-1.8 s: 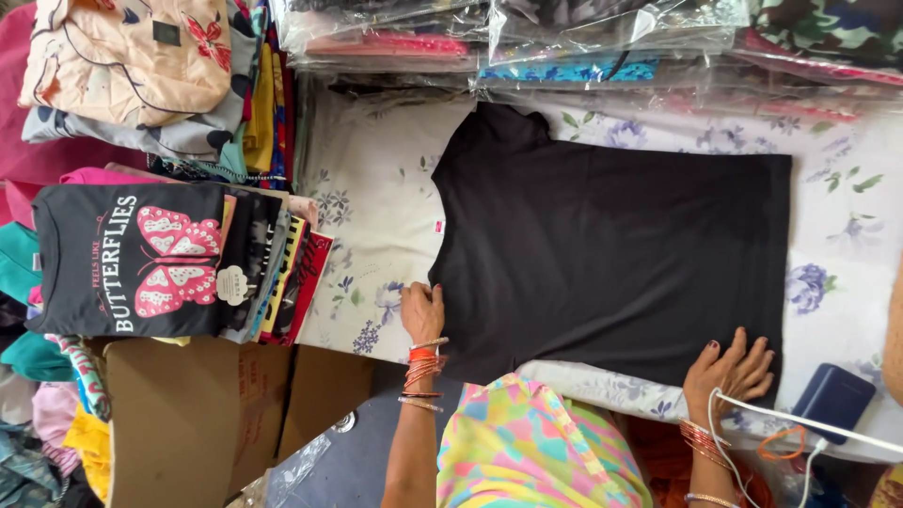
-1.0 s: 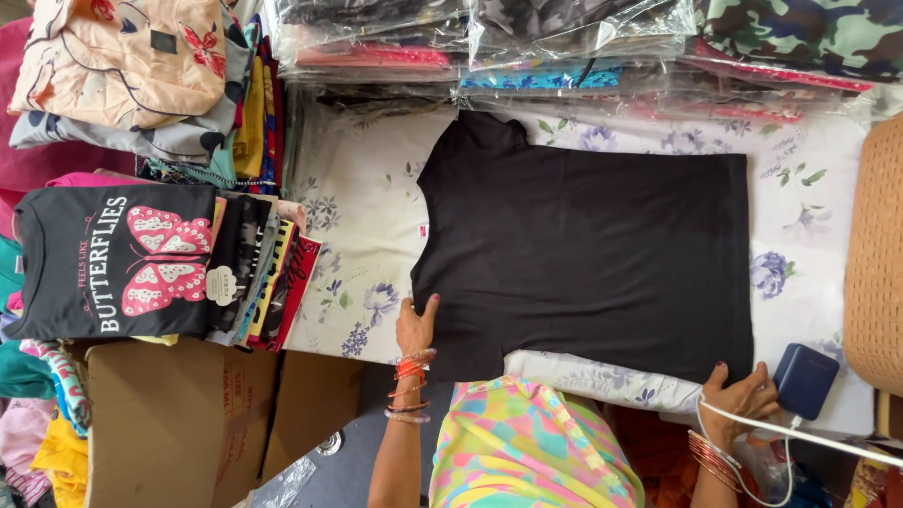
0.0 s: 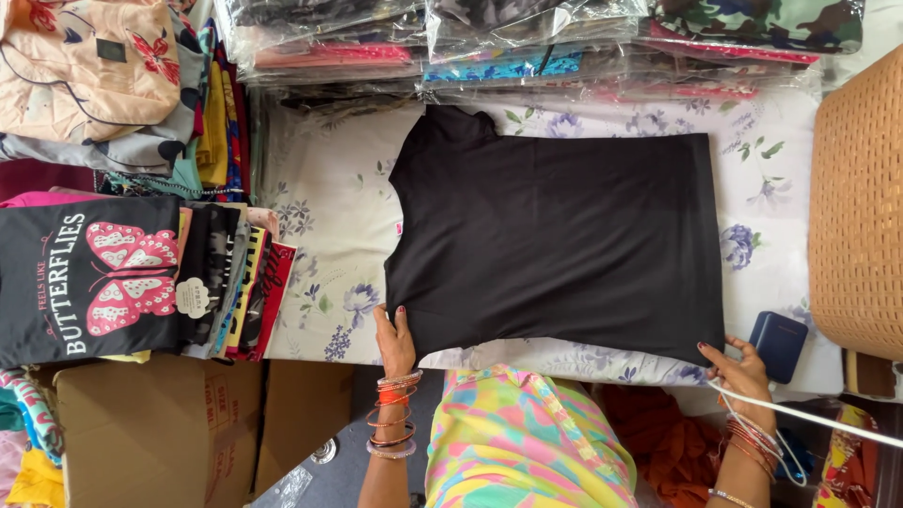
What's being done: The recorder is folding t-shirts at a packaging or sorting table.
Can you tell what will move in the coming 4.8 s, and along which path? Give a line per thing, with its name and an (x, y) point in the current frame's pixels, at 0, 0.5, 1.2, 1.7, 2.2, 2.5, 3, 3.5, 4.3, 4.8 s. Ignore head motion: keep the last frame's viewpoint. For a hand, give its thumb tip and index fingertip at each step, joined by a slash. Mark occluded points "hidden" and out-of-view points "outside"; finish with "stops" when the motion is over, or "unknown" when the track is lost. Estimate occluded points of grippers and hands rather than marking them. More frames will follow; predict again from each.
plain black t-shirt: (552, 240) (549, 245) (539, 254) (546, 254) (540, 272) (538, 275) (545, 252) (555, 244) stops
left hand: (401, 309)/(393, 307) (391, 318)/(382, 316) (387, 313)/(377, 313) (395, 263)/(378, 243) (429, 158)/(399, 138) (428, 155)/(414, 145) (425, 138)/(404, 115) (442, 171)/(424, 148) (480, 194)/(460, 163) (442, 198)/(427, 175)
right hand: (704, 348)/(724, 341) (705, 355)/(712, 356) (694, 364)/(716, 350) (703, 326)/(726, 310) (686, 196)/(712, 179) (674, 187)/(690, 178) (694, 169)/(709, 160) (620, 192)/(641, 162) (567, 226)/(591, 191) (700, 277)/(736, 258)

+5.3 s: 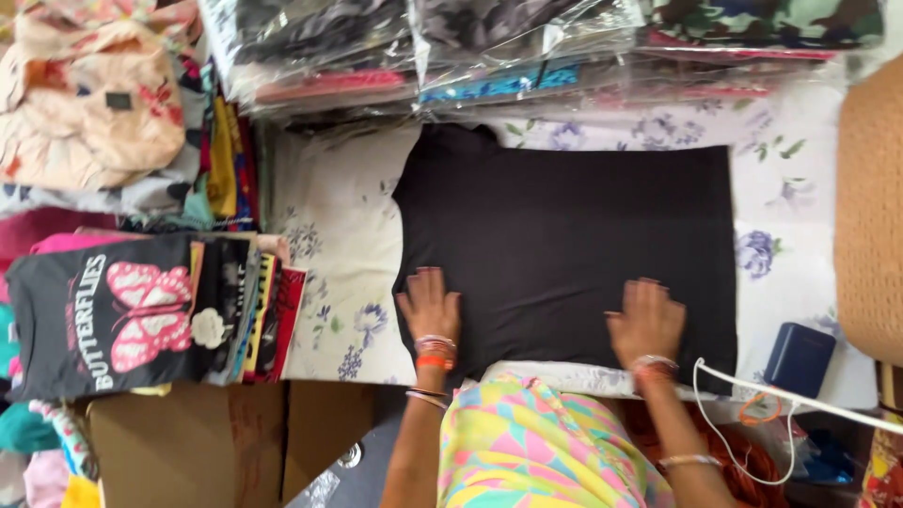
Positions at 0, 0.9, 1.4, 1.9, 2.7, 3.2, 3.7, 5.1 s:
plain black t-shirt: (564, 257) (549, 256) (539, 251) (539, 252) (542, 253) (540, 267) (541, 260) (553, 272)
left hand: (454, 296)/(434, 270) (453, 340)/(432, 309) (423, 344)/(381, 328) (413, 363)/(401, 340) (426, 308)/(404, 285) (496, 299)/(483, 268) (446, 229)/(428, 206) (417, 183)/(401, 163)
right hand: (612, 316)/(637, 283) (582, 347)/(585, 316) (627, 368)/(640, 341) (628, 360)/(627, 356) (550, 336)/(555, 298) (531, 322)/(538, 286) (636, 222)/(665, 194) (618, 156)/(634, 126)

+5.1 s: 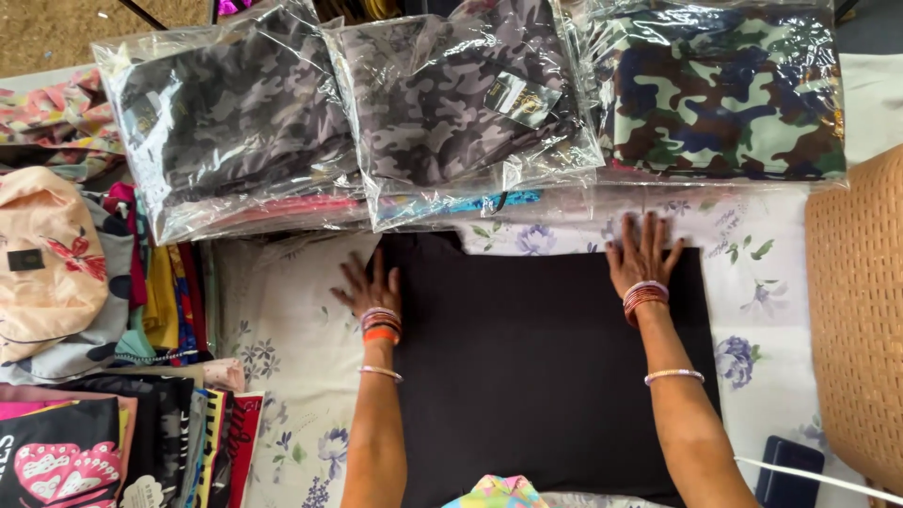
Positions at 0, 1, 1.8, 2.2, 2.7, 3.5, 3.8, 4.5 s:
plain black t-shirt: (543, 374) (535, 367) (531, 353) (534, 352) (531, 356) (529, 353) (527, 352) (524, 344)
left hand: (395, 272)/(377, 250) (381, 282)/(363, 258) (402, 380)/(381, 356) (486, 426)/(473, 391) (404, 426)/(387, 399) (378, 418)/(353, 396) (389, 460)/(355, 445) (408, 494)/(382, 492)
right hand: (608, 247)/(623, 216) (670, 286)/(706, 261) (690, 390)/(733, 372) (526, 436)/(540, 393) (683, 447)/(725, 427) (671, 430)/(707, 405) (673, 447)/(709, 421) (678, 468)/(705, 444)

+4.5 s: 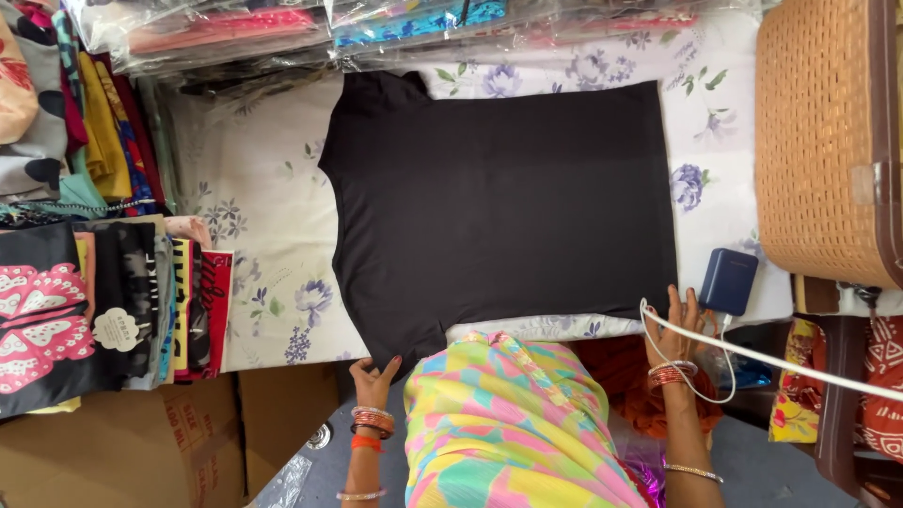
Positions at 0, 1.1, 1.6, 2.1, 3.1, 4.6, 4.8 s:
plain black t-shirt: (502, 209) (501, 200) (501, 186) (506, 188) (497, 194) (505, 206) (507, 207)
left hand: (396, 357)/(371, 359) (360, 286)/(361, 279) (336, 210)/(326, 197) (345, 261)/(336, 254) (324, 269)/(320, 269) (520, 245)/(513, 243) (515, 252)/(519, 247)
right hand: (646, 309)/(672, 286) (659, 279)/(664, 268) (656, 213)/(668, 209) (656, 234)/(681, 216) (675, 270)/(688, 253) (672, 245)/(667, 239) (659, 244)/(674, 230)

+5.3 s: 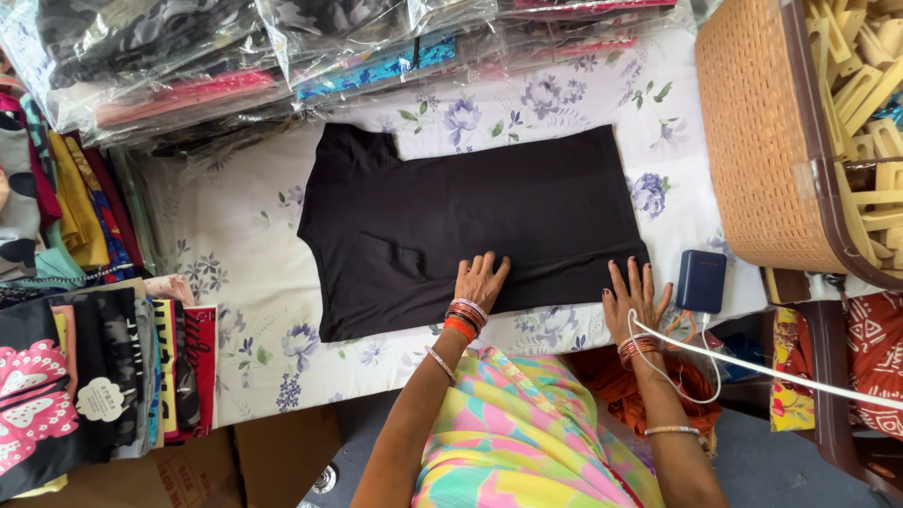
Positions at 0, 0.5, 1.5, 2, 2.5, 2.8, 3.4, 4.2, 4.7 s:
left hand: (490, 277)/(507, 257) (539, 274)/(539, 261) (531, 264)/(535, 257) (475, 278)/(473, 261) (421, 276)/(413, 267) (420, 285)/(430, 270) (425, 335)/(421, 304) (455, 270)/(451, 263) (356, 291)/(341, 276)
right hand: (604, 292)/(612, 262) (560, 298)/(581, 264) (593, 270)/(619, 243) (596, 265)/(626, 238) (594, 264)/(625, 236) (567, 268)/(595, 238) (590, 255)/(615, 221) (516, 303)/(495, 282) (514, 302)/(493, 278)

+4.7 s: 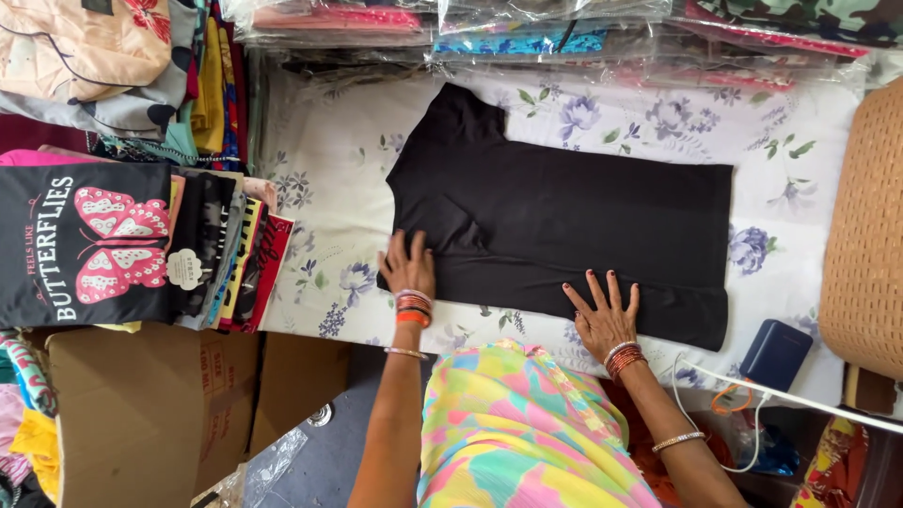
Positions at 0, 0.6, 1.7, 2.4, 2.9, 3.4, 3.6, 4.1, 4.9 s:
plain black t-shirt: (557, 231) (551, 231) (564, 239) (559, 248) (557, 262) (559, 258) (558, 260) (567, 266) (552, 267)
left hand: (431, 251)/(422, 233) (455, 284)/(435, 250) (452, 179)/(442, 144) (458, 129)/(447, 119) (422, 232)/(427, 223) (392, 222)/(398, 212) (403, 195)/(398, 173) (432, 196)/(428, 175) (421, 189)/(410, 161)
right hand: (578, 314)/(566, 284) (558, 320)/(569, 282) (689, 239)/(704, 201) (700, 204)/(701, 192) (700, 260)/(703, 251) (685, 264)/(690, 252) (686, 269)/(689, 254) (678, 260)/(677, 244) (702, 238)/(736, 214)

